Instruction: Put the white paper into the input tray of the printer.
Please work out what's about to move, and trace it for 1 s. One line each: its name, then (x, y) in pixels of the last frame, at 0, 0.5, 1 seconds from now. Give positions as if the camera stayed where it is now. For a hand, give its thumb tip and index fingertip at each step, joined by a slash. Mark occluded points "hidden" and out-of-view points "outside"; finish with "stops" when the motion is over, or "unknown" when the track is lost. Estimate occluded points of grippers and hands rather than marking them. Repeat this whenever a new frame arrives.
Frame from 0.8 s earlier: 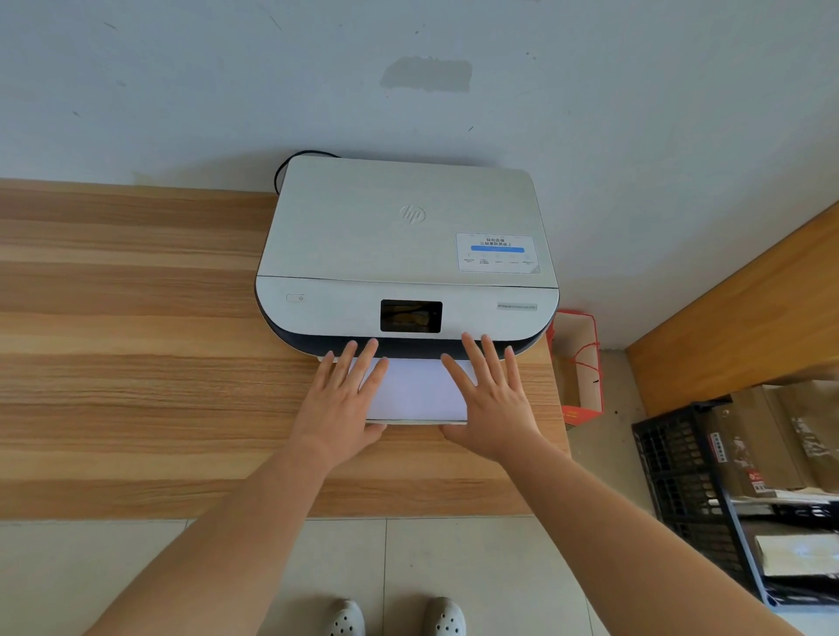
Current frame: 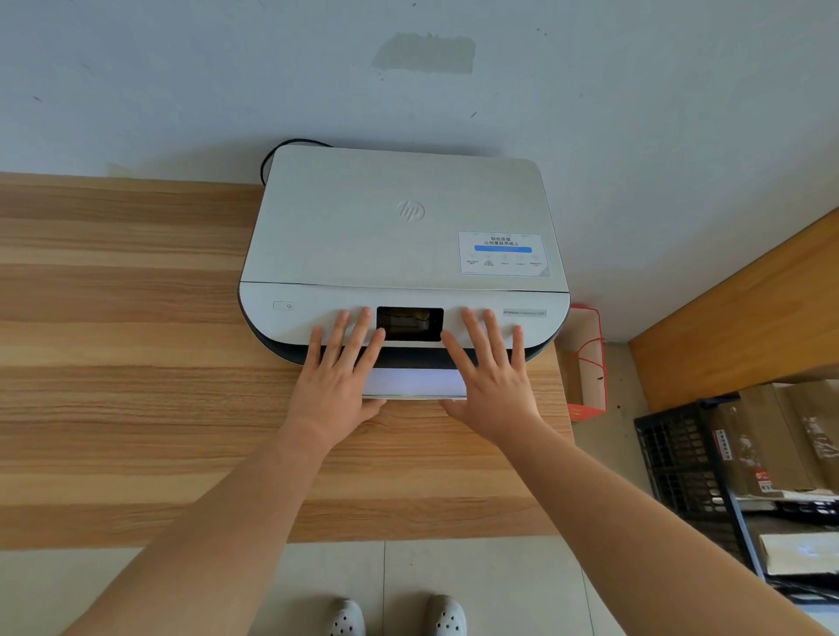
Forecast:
left hand: (376, 403)/(374, 328) (376, 389)/(375, 328) (369, 381)/(375, 327)
right hand: (447, 405)/(451, 329) (449, 392)/(451, 332) (453, 381)/(449, 330)

